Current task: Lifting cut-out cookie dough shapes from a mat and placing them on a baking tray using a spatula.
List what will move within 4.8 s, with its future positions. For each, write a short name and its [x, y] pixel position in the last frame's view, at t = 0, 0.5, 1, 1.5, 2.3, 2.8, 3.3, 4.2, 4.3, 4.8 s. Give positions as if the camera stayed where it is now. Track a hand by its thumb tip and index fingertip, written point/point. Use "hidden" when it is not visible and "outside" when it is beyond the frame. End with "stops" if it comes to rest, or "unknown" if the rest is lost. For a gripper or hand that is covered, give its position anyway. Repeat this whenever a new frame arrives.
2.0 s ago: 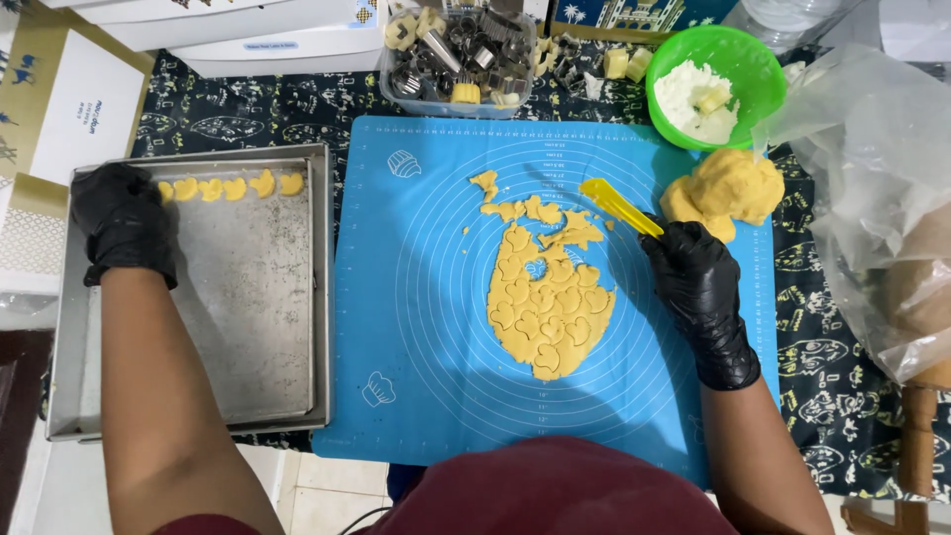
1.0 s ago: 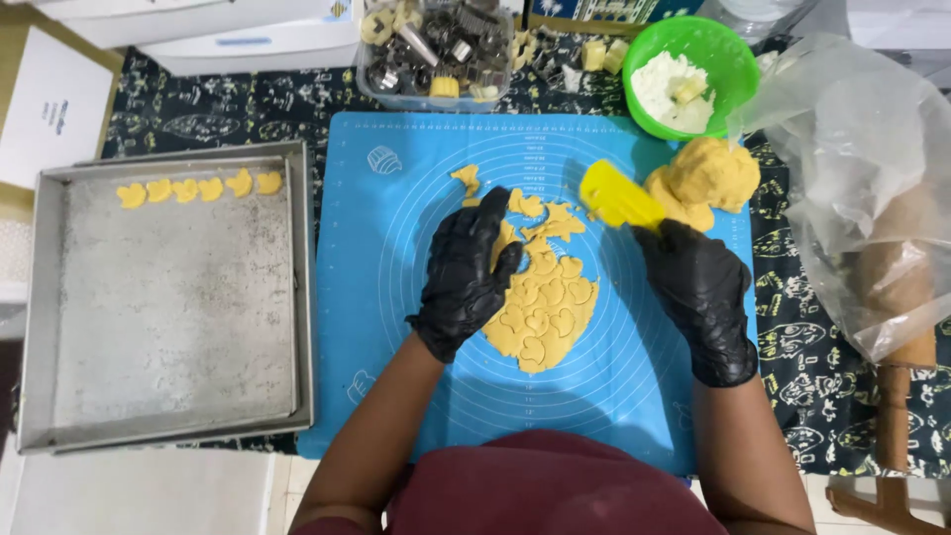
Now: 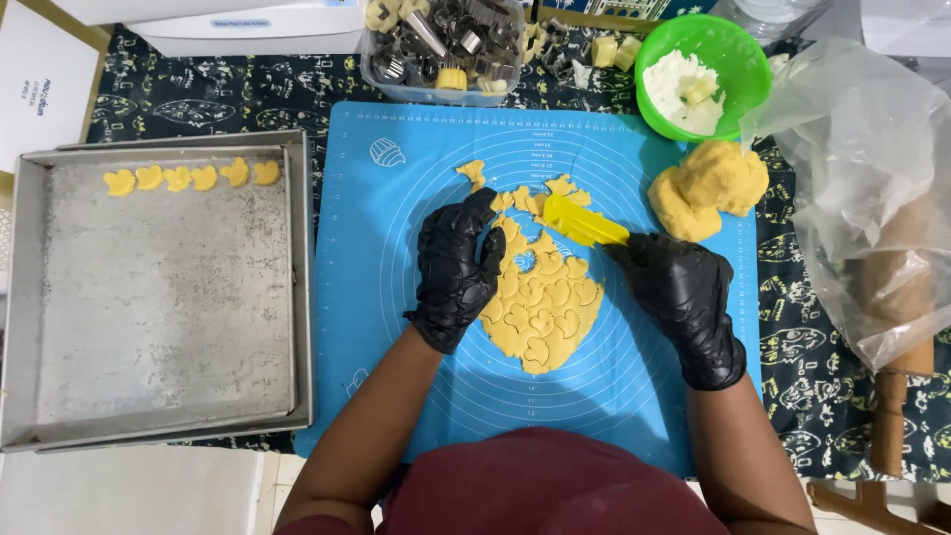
yellow plastic spatula: [594, 226] [597, 236] [604, 255] [597, 258] [606, 231] [605, 224] [616, 214] [607, 214] [606, 214] [612, 200]
crescent dough cutout: hidden hidden hidden hidden [526, 245] [527, 242] [346, 209] [91, 174] stops
small dough piece: hidden hidden hidden [576, 270] [585, 241] [583, 232] [596, 220] [587, 221] [587, 221] [590, 208]
left hand: [503, 232]/[490, 202] [506, 236]/[503, 204] [506, 239]/[504, 213] [519, 242]/[514, 215] [536, 249]/[515, 203] [534, 247]/[505, 202] [293, 217]/[288, 190] [91, 159]/[58, 150] [94, 154]/[62, 143] [180, 227]/[160, 208]
right hand: [617, 252]/[634, 248] [617, 257]/[634, 242] [617, 275]/[638, 259] [617, 279]/[630, 261] [621, 259]/[644, 248] [620, 250]/[652, 246] [621, 240]/[653, 240] [612, 242]/[642, 234] [611, 243]/[640, 235] [619, 243]/[624, 244]

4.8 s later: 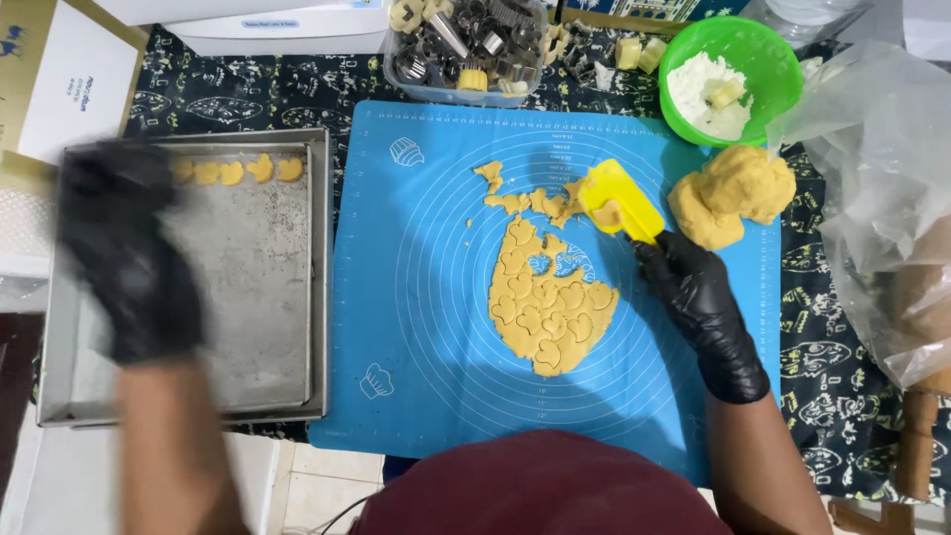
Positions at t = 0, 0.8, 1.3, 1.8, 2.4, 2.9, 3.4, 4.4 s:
yellow plastic spatula: [630, 208] [599, 233] [631, 209] [615, 228] [605, 241] [590, 245] [575, 247] [586, 242]
small dough piece: [608, 215] [556, 269] [532, 207] hidden hidden hidden hidden hidden
left hand: [207, 225]/[189, 206] [565, 271]/[570, 232] [557, 218]/[539, 159] [494, 186]/[497, 154] [525, 234]/[495, 159] [522, 224]/[476, 160] [513, 220]/[471, 160] [487, 206]/[454, 160]
right hand: [636, 252]/[641, 253] [623, 260]/[631, 250] [640, 243]/[663, 238] [631, 259]/[651, 248] [624, 273]/[640, 256] [610, 284]/[625, 277] [592, 286]/[609, 299] [601, 266]/[616, 257]

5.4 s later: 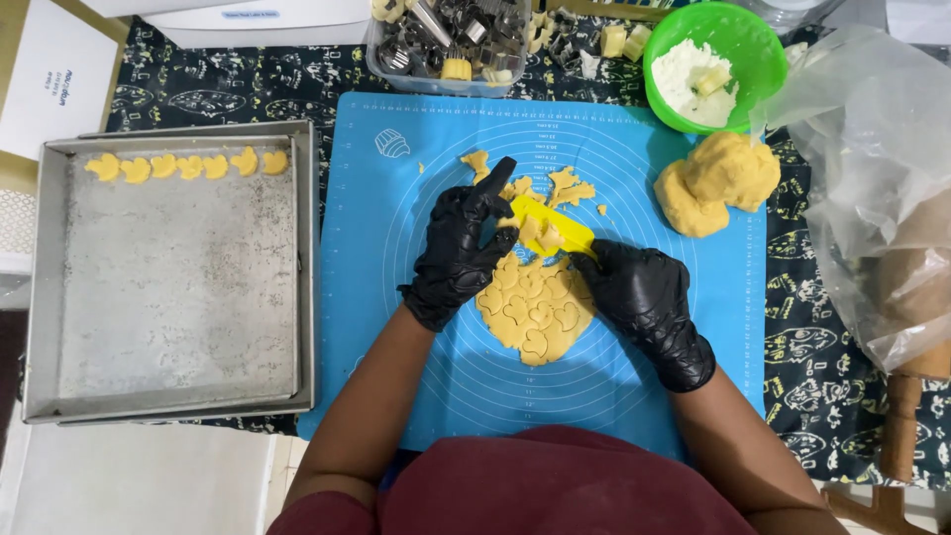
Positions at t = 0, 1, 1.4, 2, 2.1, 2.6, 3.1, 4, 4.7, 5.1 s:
yellow plastic spatula: [563, 232] [569, 224] [593, 210] [578, 214] [581, 211] [584, 209] [588, 211] [622, 218] [618, 247] [615, 276]
crescent dough cutout: [510, 223] [518, 221] [508, 211] [139, 188] [76, 179] [94, 185] [97, 182] [88, 179] stops
left hand: [524, 229]/[514, 182] [534, 234]/[497, 155] [524, 228]/[486, 151] [88, 165]/[68, 143] [3, 143]/[22, 138] [89, 190]/[65, 156] [96, 197]/[72, 160] [351, 224]/[227, 170] [582, 299]/[554, 212] [574, 301]/[547, 212]
right hand: [580, 259]/[595, 243] [595, 250]/[601, 230] [615, 243]/[628, 221] [604, 238]/[610, 225] [605, 236]/[616, 228] [608, 234]/[618, 227] [609, 235]/[618, 223] [638, 249]/[658, 239] [635, 271]/[650, 255] [635, 300]/[648, 278]

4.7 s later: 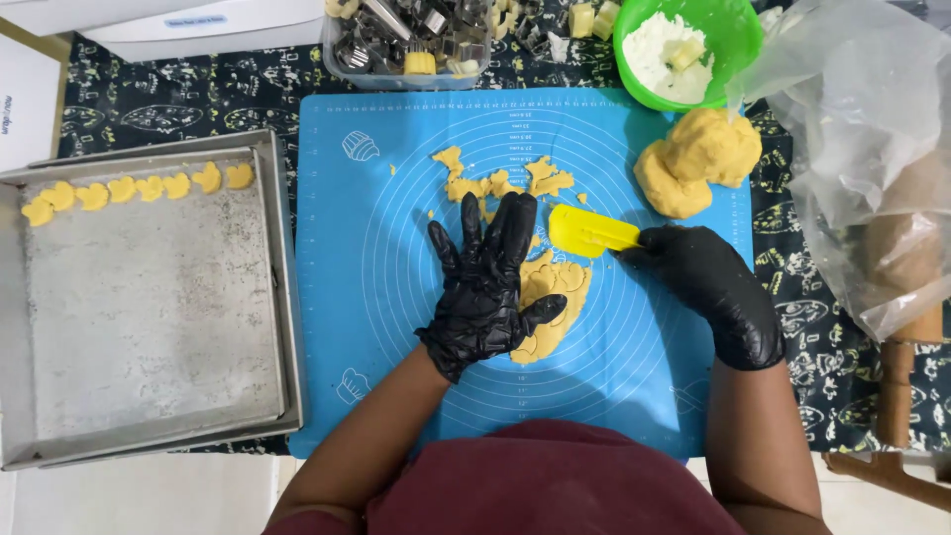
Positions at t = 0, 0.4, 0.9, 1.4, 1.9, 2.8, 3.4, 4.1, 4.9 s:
yellow plastic spatula: [602, 235] [601, 265] [600, 275] [588, 249] [583, 244] [589, 224] [593, 223] [574, 227] [570, 231]
crescent dough cutout: hidden hidden hidden [531, 250] [518, 247] [234, 216] [243, 211] stops
crescent dough cutout: hidden hidden hidden [563, 254] [559, 247] [569, 224] [573, 221] [546, 223] [535, 218]
left hand: [567, 294]/[531, 207] [560, 296]/[524, 208] [521, 256]/[509, 210] [526, 257]/[496, 195] [519, 252]/[479, 202] [231, 212]/[213, 198] [206, 198]/[196, 178] [539, 239]/[532, 202] [541, 243]/[536, 227]
right hand: [621, 259]/[635, 240] [622, 289]/[635, 264] [611, 293]/[617, 273] [606, 277]/[615, 255] [599, 271]/[617, 251] [612, 255]/[620, 234] [614, 255]/[626, 234] [579, 257]/[591, 238] [590, 271]/[600, 244]

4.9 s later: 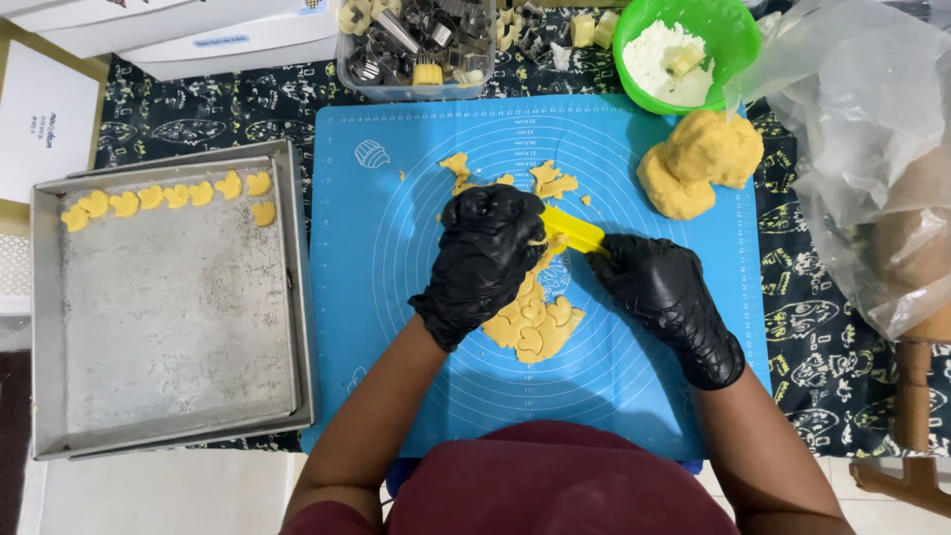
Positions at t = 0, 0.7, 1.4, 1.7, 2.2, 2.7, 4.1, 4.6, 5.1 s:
yellow plastic spatula: [575, 232] [618, 184] [624, 204] [604, 213] [638, 189] [631, 212] [659, 203] [620, 209] [621, 237]
crescent dough cutout: [540, 219] [529, 215] [586, 240] [577, 248] [540, 250] [563, 236] [234, 212] [247, 212] [240, 215]
left hand: [546, 242]/[540, 227] [534, 234]/[533, 193] [534, 258]/[535, 199] [540, 227]/[551, 194] [579, 259]/[560, 222] [551, 258]/[539, 226] [232, 223]/[213, 207] [248, 216]/[234, 198] [413, 253]/[406, 213]
right hand: [595, 270]/[605, 244] [622, 226]/[650, 229] [581, 252]/[602, 236] [577, 260]/[593, 244] [592, 238]/[598, 235] [579, 242]/[590, 230] [621, 240]/[616, 231] [601, 243]/[622, 230] [633, 268]/[661, 268]

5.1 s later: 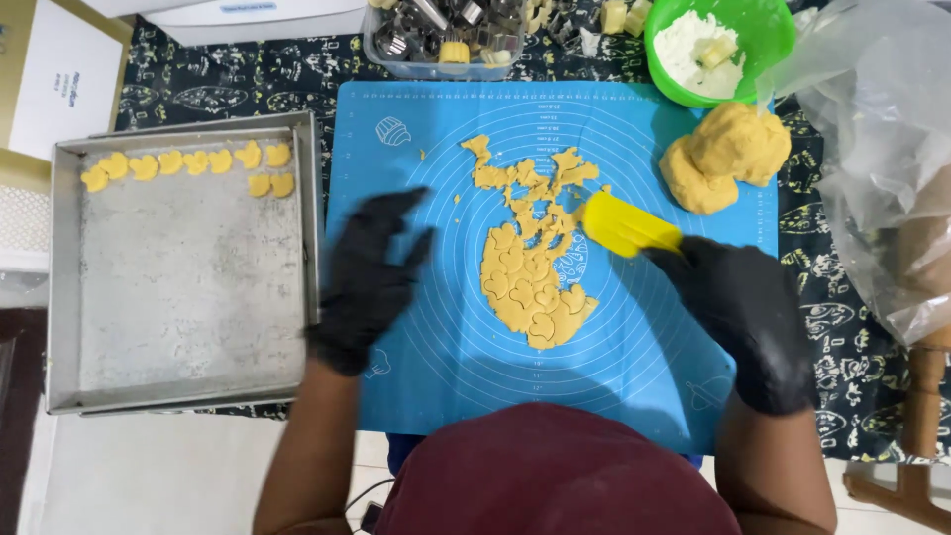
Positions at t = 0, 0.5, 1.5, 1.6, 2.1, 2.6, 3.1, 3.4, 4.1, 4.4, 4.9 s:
yellow plastic spatula: [637, 229] [619, 269] [552, 252] [550, 250] [552, 248] [556, 244] [546, 246] [546, 245] [556, 227] [559, 216] [552, 212]
crescent dough cutout: hidden hidden [494, 236] [494, 236] [493, 232] [466, 221] [219, 198] [230, 195] [226, 189] stops
section of stamped dough sheet: [519, 263] [519, 263] [519, 263] [519, 263] [521, 259] [526, 255] [520, 259] [520, 258] [534, 237] [534, 225] [536, 223]
left hand: [429, 231]/[425, 190] [489, 245]/[477, 195] [458, 219]/[467, 190] [446, 219]/[461, 191] [475, 228]/[474, 187] [468, 229]/[448, 168] [218, 196]/[185, 165] [229, 193]/[199, 164] [188, 168]/[191, 129] [452, 230]/[460, 181] [488, 245]/[487, 215]
right hand: [647, 260]/[675, 262] [631, 294]/[657, 290] [550, 272]/[577, 265] [545, 269]/[572, 263] [558, 271]/[580, 258] [567, 266]/[595, 267] [558, 272]/[588, 278] [558, 275]/[580, 265] [571, 259]/[590, 251] [565, 250]/[587, 237] [588, 238]/[604, 221]

